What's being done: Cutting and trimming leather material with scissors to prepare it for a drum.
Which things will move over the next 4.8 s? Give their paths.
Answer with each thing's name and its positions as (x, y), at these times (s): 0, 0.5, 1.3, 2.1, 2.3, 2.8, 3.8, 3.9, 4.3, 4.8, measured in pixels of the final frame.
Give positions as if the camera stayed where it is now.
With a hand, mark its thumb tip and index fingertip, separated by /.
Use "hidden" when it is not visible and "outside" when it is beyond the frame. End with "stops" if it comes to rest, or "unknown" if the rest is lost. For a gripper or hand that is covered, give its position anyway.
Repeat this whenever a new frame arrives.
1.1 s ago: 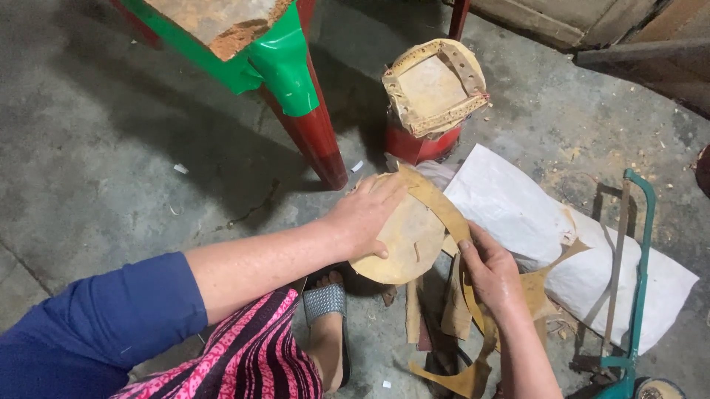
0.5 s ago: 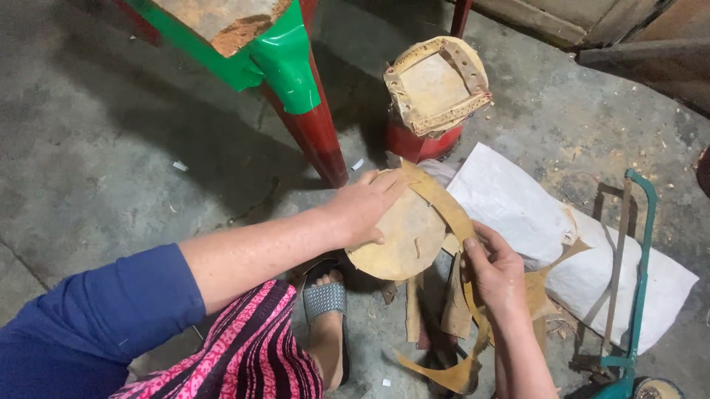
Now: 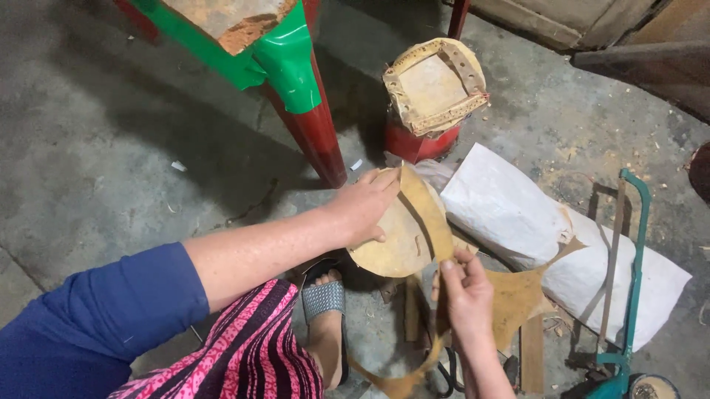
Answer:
wooden drum with round hide top: (395, 226) (395, 225) (394, 221) (394, 230) (394, 229) (391, 223) (411, 216) (418, 220) (431, 249) (406, 290)
tan leather offcut with long curved strip: (439, 238) (431, 234) (499, 241) (465, 214) stops
left hand: (383, 243)/(400, 176) (382, 243)/(409, 187) (368, 230)/(425, 216) (383, 244)/(423, 225) (385, 247)/(423, 226) (367, 207)/(386, 163) (370, 217)/(362, 186) (376, 218)/(368, 187) (404, 248)/(387, 209) (364, 272)/(368, 242)
right hand: (446, 264)/(443, 255) (435, 259)/(449, 237) (488, 266)/(507, 252) (433, 214)/(438, 215) (434, 214)/(441, 218) (416, 238)/(425, 227) (429, 195)/(442, 184) (430, 201)/(443, 192) (456, 237)/(470, 228) (436, 293)/(449, 278)

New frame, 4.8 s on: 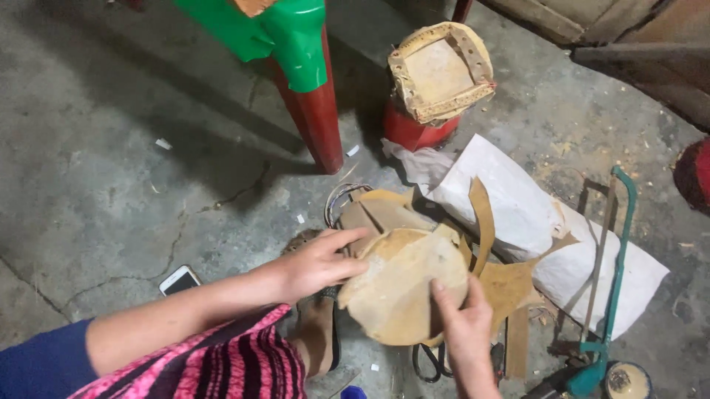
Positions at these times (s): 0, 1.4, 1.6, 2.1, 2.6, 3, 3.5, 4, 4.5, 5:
wooden drum with round hide top: (404, 279) (456, 260) (459, 261) (458, 267) (446, 261) (419, 243) (381, 217) (377, 214) (371, 210) (371, 210)
coiled ring of cord: (346, 205) (320, 198) (320, 200) (273, 203) (229, 210) stops
flat wooden slat: hidden (392, 208) (394, 206) (348, 190) (291, 201) stops
flat wooden slat: hidden (362, 221) (343, 215) (296, 200) (273, 212) (273, 212) (273, 212) (273, 212) (273, 212) hidden
dark perforated leather strip: (302, 241) (302, 241) (281, 240) (337, 238) (283, 242) stops
left hand: (364, 261)/(366, 231) (330, 241)/(333, 218) (365, 263)/(391, 228) (325, 240)/(331, 217) (398, 268)/(394, 217) (370, 241)/(370, 198) (346, 212)/(344, 184) (342, 208)/(330, 161) unknown
right hand: (433, 284)/(445, 269) (486, 251)/(491, 241) (487, 253)/(489, 244) (492, 259)/(495, 248) (482, 253)/(485, 244) (456, 235)/(459, 224) (406, 208)/(416, 203) (428, 245)/(439, 230) (531, 314)/(526, 311) outside

